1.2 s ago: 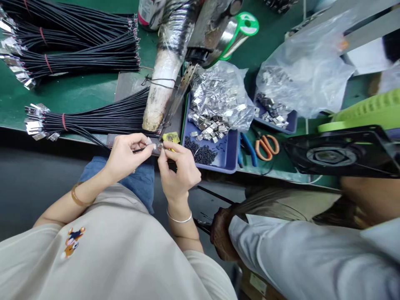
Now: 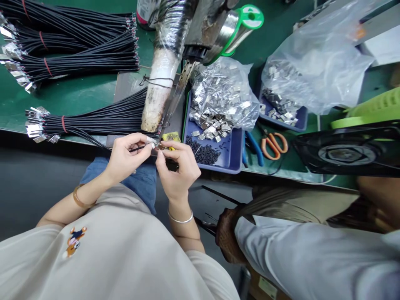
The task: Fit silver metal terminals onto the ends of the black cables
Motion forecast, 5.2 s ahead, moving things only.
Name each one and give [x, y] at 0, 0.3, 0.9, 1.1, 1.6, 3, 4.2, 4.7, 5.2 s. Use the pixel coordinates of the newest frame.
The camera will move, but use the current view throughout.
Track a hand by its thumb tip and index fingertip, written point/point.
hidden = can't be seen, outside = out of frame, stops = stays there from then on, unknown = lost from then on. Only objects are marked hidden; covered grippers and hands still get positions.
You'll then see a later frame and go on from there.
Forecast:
black cable with silver terminal: [145, 147] [145, 153] [140, 159] [143, 167] [145, 155] [144, 155] [146, 160] [143, 154] [143, 149]
left hand: [152, 147]/[152, 147] [151, 154]/[153, 158] [144, 166]/[141, 165] [147, 173]/[147, 175] [148, 159]/[149, 162] [150, 157]/[143, 159] [152, 164]/[147, 166] [149, 157]/[151, 160] [151, 151]/[150, 155]
right hand: [160, 151]/[158, 157] [174, 155]/[171, 158] [206, 157]/[201, 164] [206, 142]/[210, 150] [214, 143]/[217, 149] [163, 153]/[157, 160] [162, 153]/[161, 156] [199, 174]/[199, 158] [188, 161]/[190, 159]

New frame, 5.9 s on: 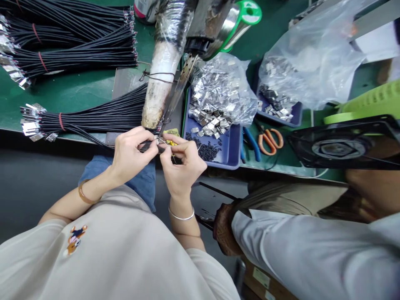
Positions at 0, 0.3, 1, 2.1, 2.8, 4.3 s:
black cable with silver terminal: [149, 145] [149, 144] [146, 165] [134, 138] [144, 169] [145, 143]
small yellow clamp fixture: [172, 136] [172, 136] [172, 136] [170, 145] [178, 129] [178, 129]
left hand: [152, 141]/[154, 148] [153, 140]/[155, 147] [148, 163]/[150, 168] [138, 137]/[144, 138] [150, 171]/[147, 176] [154, 146]/[157, 152]
right hand: [167, 147]/[168, 154] [165, 146]/[164, 153] [204, 162]/[205, 167] [199, 141]/[203, 150] [197, 144]/[198, 150] [168, 149]/[166, 153]

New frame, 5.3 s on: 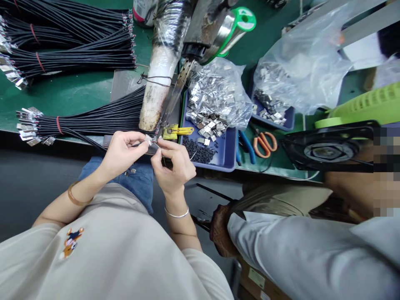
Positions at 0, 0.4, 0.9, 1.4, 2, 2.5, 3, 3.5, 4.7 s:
black cable with silver terminal: [141, 143] [144, 150] [144, 152] [143, 155] [143, 147] [143, 142] [144, 143] [142, 148] [144, 147]
left hand: [151, 144]/[152, 149] [152, 151]/[155, 153] [149, 156]/[155, 154] [148, 155]/[153, 158] [149, 149]/[154, 151] [151, 143]/[156, 145] [151, 145]/[155, 147] [153, 150]/[151, 149] [152, 149]/[153, 148]
right hand: [159, 148]/[155, 155] [164, 150]/[161, 153] [165, 151]/[163, 156] [176, 152]/[175, 156] [159, 152]/[160, 159] [160, 146]/[158, 152] [160, 149]/[158, 157] stops

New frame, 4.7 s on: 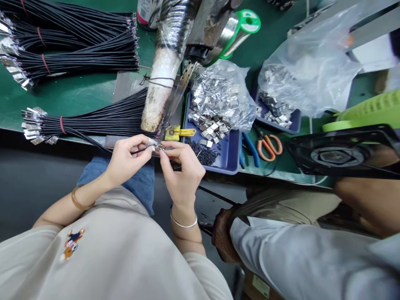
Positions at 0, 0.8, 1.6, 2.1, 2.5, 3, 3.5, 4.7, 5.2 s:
black cable with silver terminal: [145, 148] [144, 151] [138, 181] [145, 149] [145, 149] [146, 152] [145, 153] [146, 144] [145, 142]
left hand: [153, 149]/[155, 149] [151, 156]/[151, 156] [140, 183]/[139, 191] [152, 156]/[150, 156] [153, 155]/[148, 156] [152, 155]/[148, 156] [154, 158]/[149, 158] [154, 146]/[151, 152] [154, 144]/[154, 150]
right hand: [161, 151]/[159, 158] [173, 158]/[171, 160] [198, 142]/[198, 147] [203, 141]/[205, 144] [200, 147]/[200, 146] [164, 149]/[158, 155] [163, 149]/[159, 155] [162, 150]/[164, 156] [162, 148]/[163, 153]

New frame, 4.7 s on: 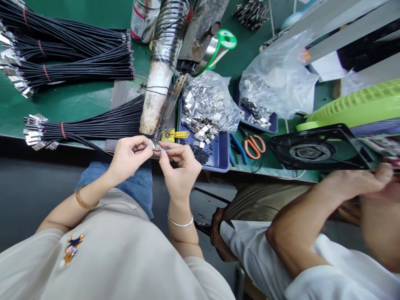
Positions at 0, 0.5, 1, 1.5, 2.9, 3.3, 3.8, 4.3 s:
black cable with silver terminal: [145, 147] [144, 145] [144, 147] [143, 171] [140, 154] stops
left hand: [153, 148]/[151, 154] [153, 146]/[153, 152] [154, 147]/[152, 153] [147, 172]/[147, 178] [146, 155]/[149, 157] [148, 154]/[147, 159] [153, 157]/[152, 159] [152, 156]/[152, 159]
right hand: [161, 152]/[163, 157] [161, 149]/[162, 154] [160, 150]/[159, 157] [227, 169]/[229, 164] [190, 145]/[200, 146] [204, 141]/[207, 145] [158, 156]/[156, 157] [159, 156]/[155, 157]

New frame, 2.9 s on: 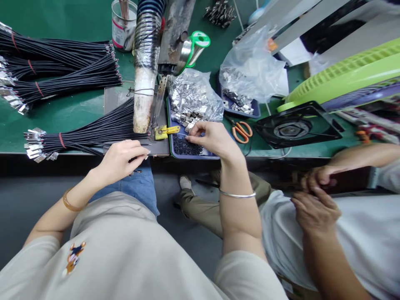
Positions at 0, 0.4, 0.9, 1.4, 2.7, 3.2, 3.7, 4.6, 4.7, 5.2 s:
black cable with silver terminal: [139, 154] [138, 152] [142, 152] [140, 152] [140, 145] stops
left hand: [144, 154]/[147, 156] [146, 153]/[146, 157] [150, 154]/[150, 157] [150, 154]/[150, 157] [148, 144]/[150, 147] [149, 145]/[151, 147] [148, 148]/[152, 150] [147, 143]/[150, 146] stops
right hand: [184, 139]/[193, 140] [195, 134]/[199, 138] [155, 153]/[153, 155] [156, 153]/[152, 155] [156, 151]/[155, 157] [156, 151]/[155, 158] [156, 152]/[155, 158] [156, 148]/[158, 154] stops

